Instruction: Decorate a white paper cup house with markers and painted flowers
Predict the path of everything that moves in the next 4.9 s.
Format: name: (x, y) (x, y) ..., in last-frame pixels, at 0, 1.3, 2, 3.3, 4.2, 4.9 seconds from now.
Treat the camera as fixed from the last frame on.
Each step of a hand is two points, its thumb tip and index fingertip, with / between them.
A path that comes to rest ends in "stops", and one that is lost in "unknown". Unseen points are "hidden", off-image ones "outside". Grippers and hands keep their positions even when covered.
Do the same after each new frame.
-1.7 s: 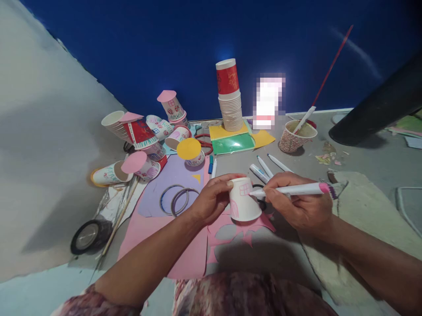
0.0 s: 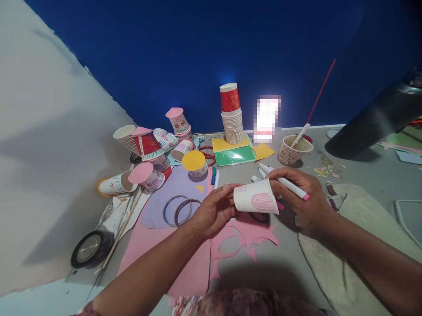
white paper cup with pink drawings: (255, 197) (247, 193) stops
white marker with pink end: (286, 183) (313, 178) (292, 200) stops
left hand: (231, 186)/(243, 187) (248, 212)/(239, 174) (245, 209)/(238, 175) (246, 211)/(238, 177) (249, 211)/(238, 176) (246, 212)/(238, 177)
right hand: (270, 182)/(268, 183) (293, 171)/(280, 175) (267, 197)/(267, 202) (268, 196)/(266, 202) (266, 200)/(266, 209) (269, 196)/(267, 203)

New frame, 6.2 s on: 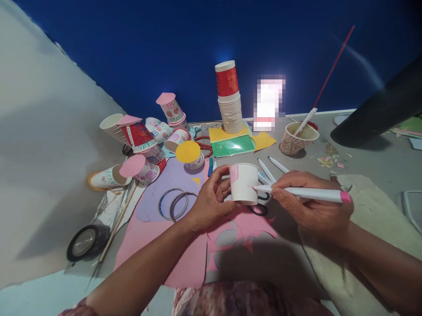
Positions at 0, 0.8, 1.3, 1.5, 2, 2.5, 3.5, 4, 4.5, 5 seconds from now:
white marker with pink end: (303, 192) (302, 198) (301, 199) (296, 202) (295, 202) (299, 199) (296, 202) (296, 200) (301, 197) (298, 203)
right hand: (273, 188)/(273, 196) (273, 192)/(273, 204) (271, 194)/(271, 205) (269, 196)/(267, 205) (268, 197)/(266, 208) (271, 194)/(271, 205) (268, 195)/(267, 206) (269, 193)/(268, 204) (272, 191)/(274, 202) (269, 197)/(268, 207)

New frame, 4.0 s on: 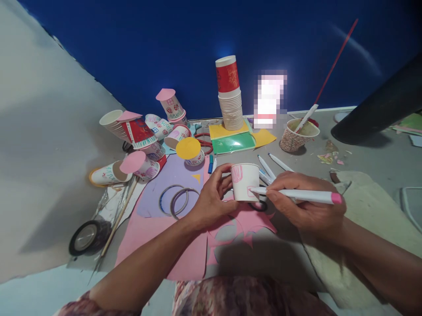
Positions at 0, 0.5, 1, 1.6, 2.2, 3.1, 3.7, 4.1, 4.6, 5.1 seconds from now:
white paper cup with pink drawings: (245, 183) (243, 181) (245, 182) (243, 180) (245, 183) (243, 180) (243, 181) (243, 180) (245, 185) (237, 197)
white marker with pink end: (296, 195) (301, 192) (297, 198) (303, 193) (300, 192) (299, 195) (299, 193) (298, 196) (300, 169) (281, 179)
left hand: (245, 206)/(235, 171) (245, 204)/(233, 169) (243, 205)/(234, 169) (246, 205)/(233, 169) (243, 206)/(235, 169) (245, 203)/(233, 168) (243, 205)/(233, 168) (244, 204)/(232, 168) (248, 208)/(238, 169) (219, 184)/(245, 174)
right hand: (269, 189)/(268, 199) (272, 187)/(274, 197) (269, 192)/(268, 202) (272, 187)/(276, 199) (270, 187)/(272, 198) (271, 190)/(273, 202) (270, 189)/(271, 200) (271, 190)/(271, 202) (280, 167)/(273, 159) (262, 187)/(259, 171)

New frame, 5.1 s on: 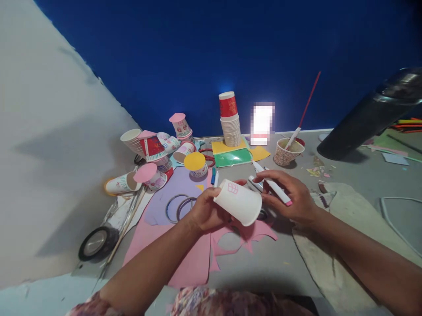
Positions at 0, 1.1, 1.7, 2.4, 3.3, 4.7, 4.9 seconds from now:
white paper cup with pink drawings: (238, 202) (235, 192) (242, 201) (243, 203) stops
white marker with pink end: (273, 185) (271, 179) (281, 193) (280, 196) (282, 193) (286, 191) (286, 192)
left hand: (222, 190)/(245, 182) (243, 209)/(232, 177) (251, 217)/(239, 186) (249, 219)/(240, 187) (249, 217)/(241, 187) (252, 218)/(240, 187) (252, 219)/(242, 188)
right hand: (258, 193)/(255, 179) (257, 195)/(256, 169) (263, 192)/(257, 193) (260, 195)/(255, 193) (261, 188)/(260, 191) (267, 186)/(263, 192) (265, 186)/(262, 191)

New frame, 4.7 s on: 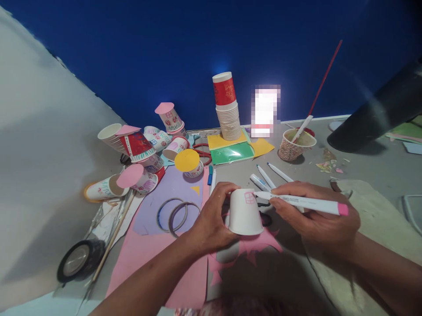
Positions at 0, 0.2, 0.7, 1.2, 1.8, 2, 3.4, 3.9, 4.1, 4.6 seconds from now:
white paper cup with pink drawings: (245, 212) (245, 214) (245, 215) (245, 214) (244, 208) (244, 204) hidden hidden hidden (227, 184)
white marker with pink end: (301, 202) (300, 203) (297, 207) (302, 206) (309, 193) (283, 185) (277, 164) (274, 170) (272, 172) (270, 177)
right hand: (275, 195)/(270, 202) (273, 194)/(269, 201) (270, 198)/(265, 205) (274, 198)/(267, 204) (281, 187)/(272, 181) (259, 203)/(258, 175) (265, 181)/(257, 171) unknown

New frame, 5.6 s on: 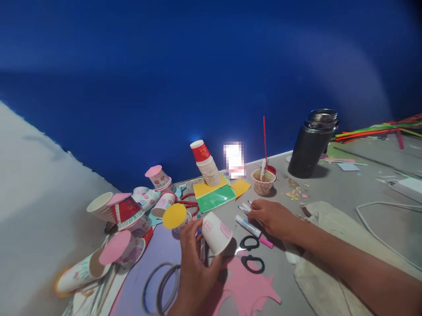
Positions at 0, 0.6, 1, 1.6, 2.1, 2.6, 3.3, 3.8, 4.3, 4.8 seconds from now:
white marker with blue end: (257, 206) (257, 206) (257, 206) (262, 209) (260, 206) (261, 208) (263, 193) (262, 199) (261, 211) (253, 189)
left hand: (217, 245)/(203, 222) (216, 245)/(200, 222) (216, 246)/(201, 221) (218, 247)/(203, 221) (223, 243)/(205, 220) (219, 245)/(203, 217) (217, 248)/(202, 219) (214, 256)/(208, 221) (216, 254)/(209, 222) (218, 255)/(208, 221)
right hand: (255, 218)/(252, 224) (257, 213)/(247, 213) (258, 192)/(257, 200) (263, 212)/(269, 211) (263, 209)/(268, 213) (255, 203)/(250, 201) (259, 190)/(254, 190) (258, 194)/(257, 199) (257, 204)/(255, 209) (251, 178)/(248, 187)

